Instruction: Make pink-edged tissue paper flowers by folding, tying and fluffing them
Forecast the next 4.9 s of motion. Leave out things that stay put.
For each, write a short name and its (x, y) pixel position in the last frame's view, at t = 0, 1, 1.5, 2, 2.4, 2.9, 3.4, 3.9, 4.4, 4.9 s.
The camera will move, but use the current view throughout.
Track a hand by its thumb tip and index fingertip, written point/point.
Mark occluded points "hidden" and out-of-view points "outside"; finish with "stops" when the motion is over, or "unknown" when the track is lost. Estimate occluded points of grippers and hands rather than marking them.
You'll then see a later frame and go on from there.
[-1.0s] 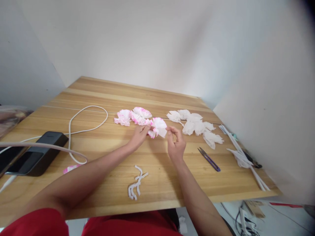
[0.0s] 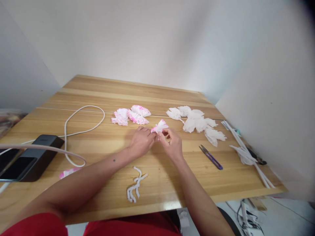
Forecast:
left hand: (155, 136)/(153, 138) (154, 131)/(148, 138) (152, 126)/(153, 136) (154, 132)/(152, 136) (154, 131)/(152, 136) (156, 135)/(154, 140) (157, 134)/(154, 139) (153, 128)/(150, 132) (157, 132)/(153, 134) (155, 129)/(150, 133)
right hand: (160, 133)/(160, 134) (166, 129)/(161, 132) (162, 131)/(159, 133) (161, 131)/(159, 133) (164, 129)/(160, 132) (164, 130)/(164, 134) (163, 130)/(163, 134) (159, 131)/(159, 137) stops

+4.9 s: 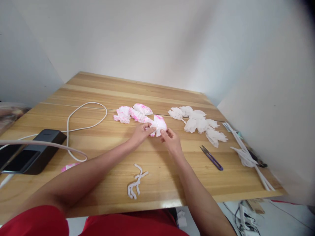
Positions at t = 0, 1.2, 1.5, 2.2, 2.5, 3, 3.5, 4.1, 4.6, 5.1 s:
pink-edged tissue paper flower: (158, 125) (158, 129) (159, 132) (157, 124) (158, 128) (159, 128) (161, 130) (160, 132) (155, 125) (155, 123)
left hand: (157, 128)/(152, 132) (155, 129)/(151, 137) (158, 136)/(153, 140) (155, 126)/(156, 136) (156, 129)/(158, 135) (157, 132)/(156, 140) (158, 131)/(155, 120) (159, 133)/(158, 129) (153, 125)/(151, 124) (155, 127)/(150, 124)
right hand: (161, 130)/(161, 134) (164, 129)/(163, 130) (162, 130)/(162, 132) (159, 135)/(159, 126) (163, 131)/(159, 130) (161, 131)/(161, 130) (164, 130)/(164, 133) (166, 128)/(164, 132) (168, 129)/(166, 125) (160, 131)/(162, 129)

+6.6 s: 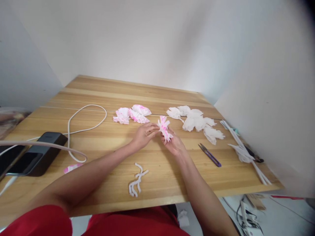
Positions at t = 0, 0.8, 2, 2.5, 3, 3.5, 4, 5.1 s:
pink-edged tissue paper flower: (164, 128) (157, 128) (158, 124) (159, 126) (158, 127) (158, 126) (161, 127) (160, 129)
left hand: (158, 132)/(161, 131) (151, 134)/(152, 137) (156, 133)/(157, 133) (155, 123)/(161, 130) (156, 123)/(159, 129) (152, 120)/(161, 129) (158, 126)/(163, 130) (156, 129)/(156, 138)
right hand: (164, 129)/(164, 125) (165, 129)/(169, 118) (160, 133)/(157, 131) (164, 129)/(162, 130) (167, 128)/(165, 127) (158, 134)/(158, 131) (161, 130)/(160, 133) (160, 131)/(158, 133)

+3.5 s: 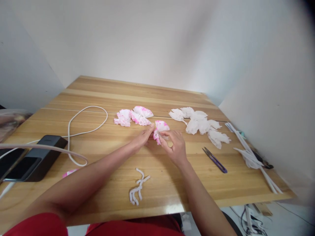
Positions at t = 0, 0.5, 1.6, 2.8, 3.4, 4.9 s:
left hand: (155, 123)/(163, 133) (160, 130)/(166, 134) (158, 133)/(159, 142) (163, 136)/(164, 138) (158, 131)/(159, 136) (157, 133)/(154, 141)

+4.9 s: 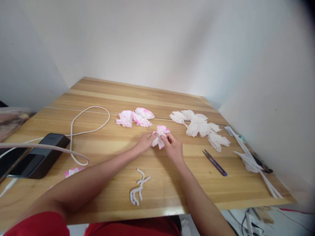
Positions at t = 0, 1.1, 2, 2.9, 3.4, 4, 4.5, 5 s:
pink-edged tissue paper flower: (160, 136) (160, 134) (158, 134) (159, 134) (159, 134) (158, 130) (153, 130) (153, 132)
left hand: (158, 134)/(155, 142) (158, 136)/(158, 144) (154, 132)/(155, 141) (154, 132)/(153, 141) (153, 132)/(154, 141) (152, 129)/(157, 131) (150, 129)/(157, 135) (154, 133)/(154, 137)

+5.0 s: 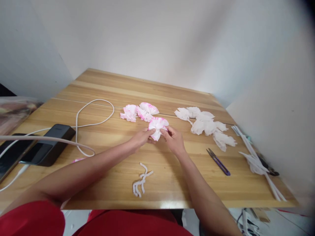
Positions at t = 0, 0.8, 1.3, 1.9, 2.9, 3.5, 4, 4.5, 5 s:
left hand: (158, 129)/(159, 133) (156, 128)/(156, 130) (157, 129)/(158, 131) (158, 134)/(159, 131) (158, 134)/(159, 130) (161, 140)/(162, 133) (155, 131)/(157, 135) (156, 133)/(156, 142) (157, 130)/(158, 131)
right hand: (162, 129)/(162, 134) (159, 139)/(157, 129) (157, 136)/(156, 135) (163, 131)/(162, 133) (160, 134)/(157, 133) (159, 135)/(157, 134) (162, 132)/(159, 134) (159, 134)/(159, 133) (159, 135)/(158, 135)

